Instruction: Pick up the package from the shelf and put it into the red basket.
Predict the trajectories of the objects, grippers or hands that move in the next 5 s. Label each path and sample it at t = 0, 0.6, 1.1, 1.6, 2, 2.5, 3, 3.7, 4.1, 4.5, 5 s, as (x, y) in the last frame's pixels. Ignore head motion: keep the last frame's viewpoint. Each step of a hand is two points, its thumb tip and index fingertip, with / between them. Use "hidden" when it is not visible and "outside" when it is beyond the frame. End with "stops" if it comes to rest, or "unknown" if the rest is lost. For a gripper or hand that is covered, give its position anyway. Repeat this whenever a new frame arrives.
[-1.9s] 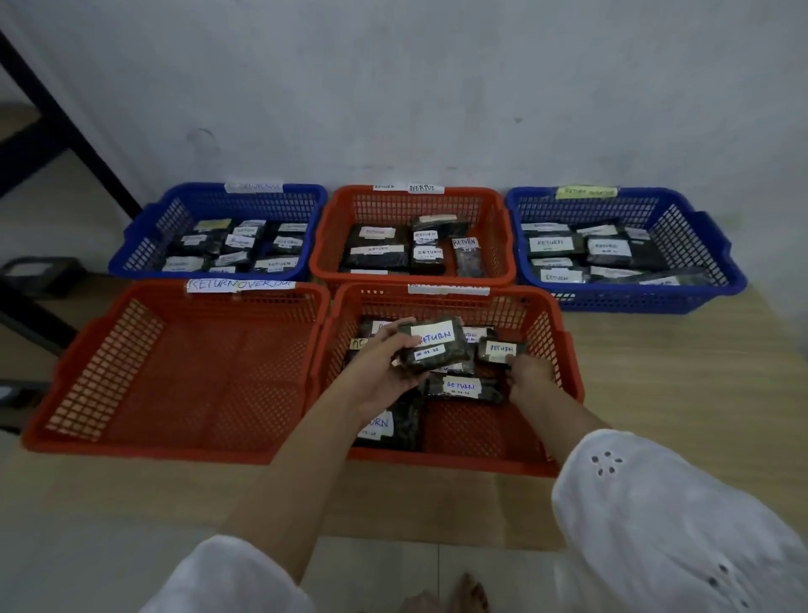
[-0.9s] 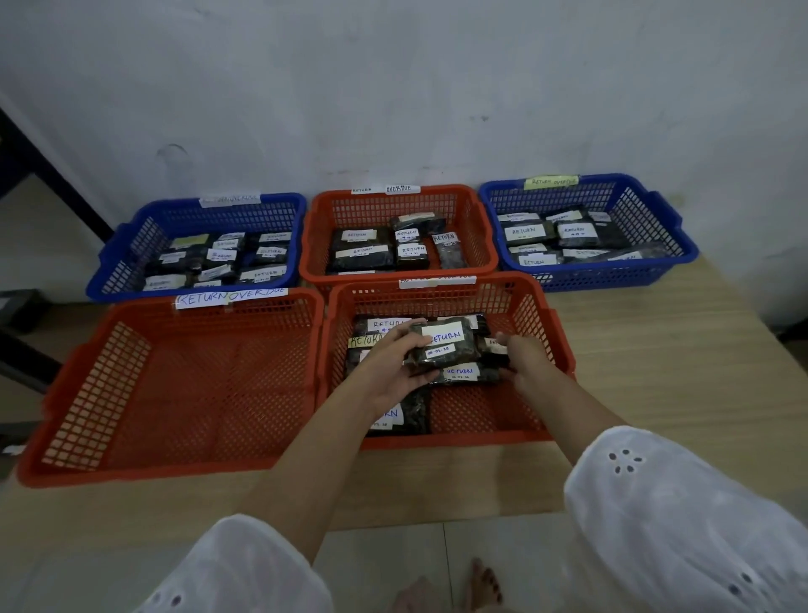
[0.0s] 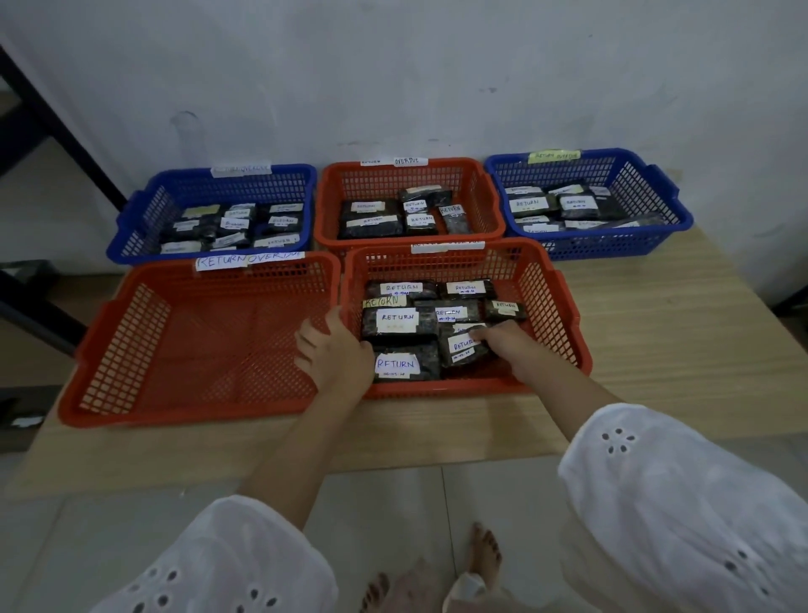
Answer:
left hand: (360, 343)/(332, 307) (354, 356)/(334, 309) (315, 358)/(309, 316) (183, 487)/(159, 422) outside outside outside outside (35, 438)/(44, 417) (89, 434)/(94, 416) (87, 425)/(90, 408)
right hand: (459, 334)/(481, 331) (470, 339)/(488, 338) (376, 313)/(389, 301) (196, 429)/(207, 410) outside outside outside outside (62, 426)/(63, 425) (125, 418)/(131, 416) (123, 409)/(130, 396)

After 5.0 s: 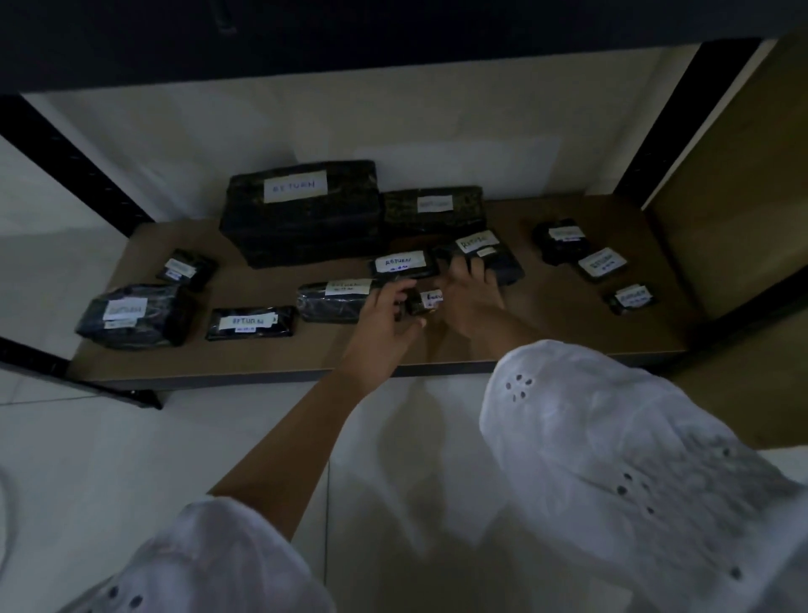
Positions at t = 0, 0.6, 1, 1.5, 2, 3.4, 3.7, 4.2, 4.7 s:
small slim olive package with white Return label: (429, 300) (643, 272) (661, 274) (635, 286) outside hidden hidden hidden hidden
small black package with white dated RETURN label: (630, 298) (630, 298) (634, 295) (608, 333) outside hidden hidden hidden hidden
left hand: (421, 319)/(415, 281) (599, 299)/(602, 284) (630, 298)/(599, 281) (594, 325)/(594, 316) outside/(762, 339) unknown
right hand: (437, 296)/(437, 271) (646, 264)/(648, 259) (678, 261)/(669, 260) (648, 271)/(642, 271) outside unknown

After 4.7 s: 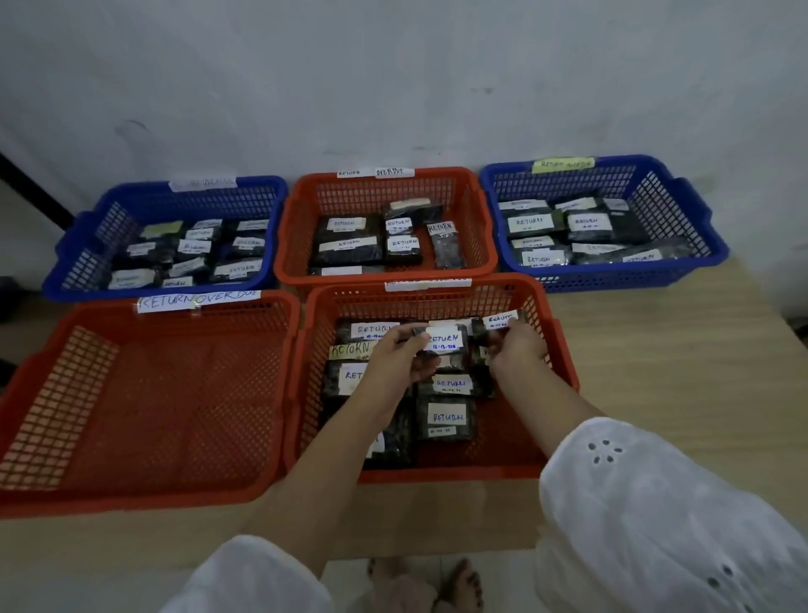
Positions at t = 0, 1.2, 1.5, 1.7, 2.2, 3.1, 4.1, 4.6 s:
small slim olive package with white Return label: (496, 322) (497, 405) (494, 409) (502, 411) (502, 411) (502, 411) (498, 412) (497, 405)
small black package with white dated RETURN label: (442, 340) (448, 390) (454, 379) (464, 358) (500, 323) stops
left hand: (428, 333)/(431, 328) (433, 383)/(437, 376) (439, 374)/(443, 364) (447, 355)/(450, 348) (331, 316)/(308, 290) (314, 332)/(302, 298) (308, 409)/(284, 355) (312, 410)/(286, 362)
right hand: (507, 323)/(499, 316) (522, 406)/(517, 401) (507, 391)/(515, 374) (497, 340)/(476, 357) (499, 327)/(496, 328) (503, 329)/(490, 331) (518, 401)/(510, 384) (522, 398)/(513, 382)

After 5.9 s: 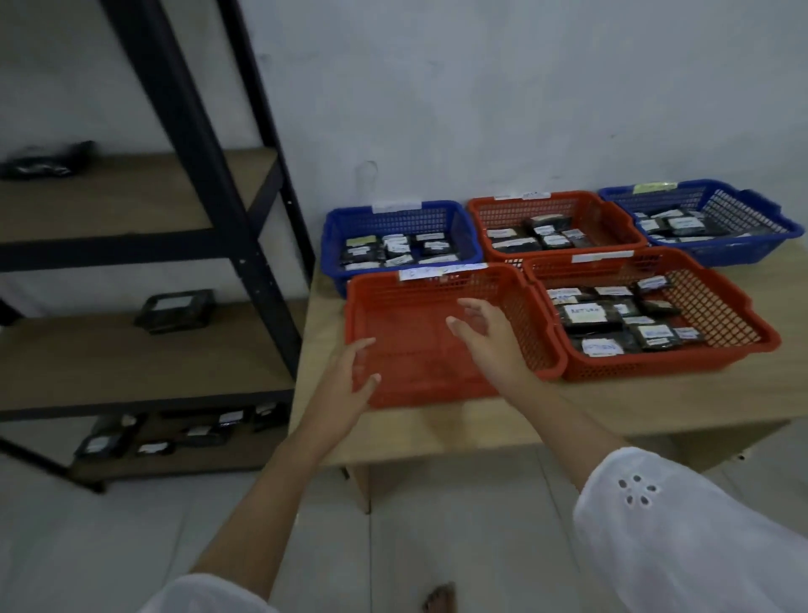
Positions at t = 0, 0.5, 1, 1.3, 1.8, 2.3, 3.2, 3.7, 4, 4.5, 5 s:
long black package with pale yellow label: (202, 435) (202, 435) (202, 435) (202, 435) (202, 435) (202, 435) (221, 444) (186, 456) (133, 457) (42, 431) (59, 418)
squarish black pouch package with RETURN label: (268, 415) (268, 415) (268, 415) (268, 415) (268, 415) (266, 414) (253, 436) (233, 451) (189, 452) (131, 428) (191, 414)
left hand: (378, 371)/(376, 335) (229, 463)/(232, 409) (9, 467)/(25, 417) (31, 460)/(48, 424) (183, 444)/(188, 428) (212, 437)/(218, 430) (207, 443)/(203, 439) (160, 459)/(151, 455) (93, 464)/(82, 458) outside outside
right hand: (447, 319)/(454, 303) (272, 404)/(289, 376) (24, 420)/(56, 401) (73, 418)/(100, 408) (215, 429)/(228, 427) (254, 418)/(277, 406) (241, 442)/(267, 426) (210, 453)/(250, 442) (173, 450)/(196, 444) (117, 398)/(155, 417) (215, 378)/(200, 399)

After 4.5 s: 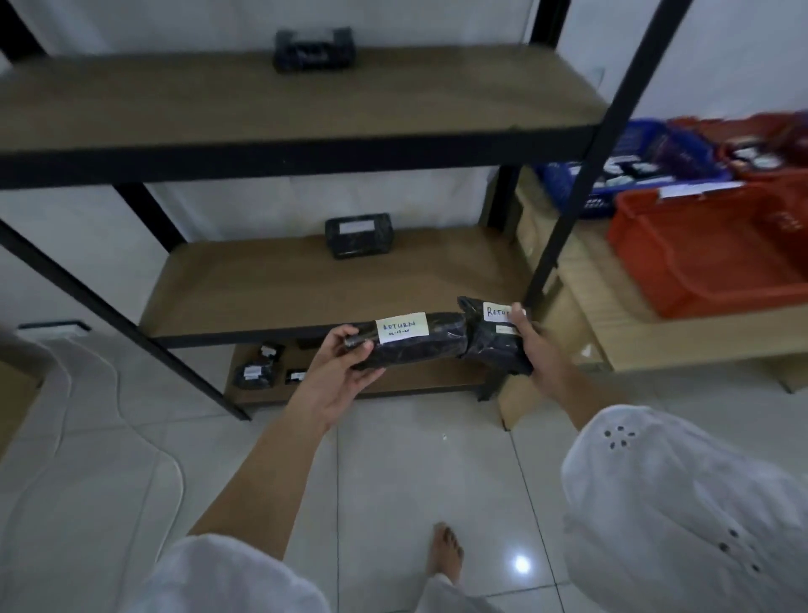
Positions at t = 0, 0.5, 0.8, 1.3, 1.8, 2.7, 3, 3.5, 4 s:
long black package with pale yellow label: (407, 337) (515, 316) (653, 265) (729, 207) (678, 187) (702, 201) (735, 190) (717, 215) (713, 217)
squarish black pouch package with RETURN label: (497, 334) (603, 315) (714, 265) (757, 222) (657, 240) stops
left hand: (376, 348)/(362, 337) (484, 323)/(469, 301) (623, 272)/(613, 251) (706, 210)/(691, 191) (663, 195)/(634, 175) (692, 208)/(669, 183) (710, 205)/(688, 180) (637, 211)/(610, 204) (631, 217)/(611, 206)
right hand: (503, 303)/(498, 325) (637, 279)/(606, 301) (755, 229)/(715, 249) (792, 188)/(757, 211) (678, 201)/(658, 226) (740, 188)/(696, 212) (784, 171)/(725, 192) (738, 205)/(727, 219) (724, 210)/(718, 223)

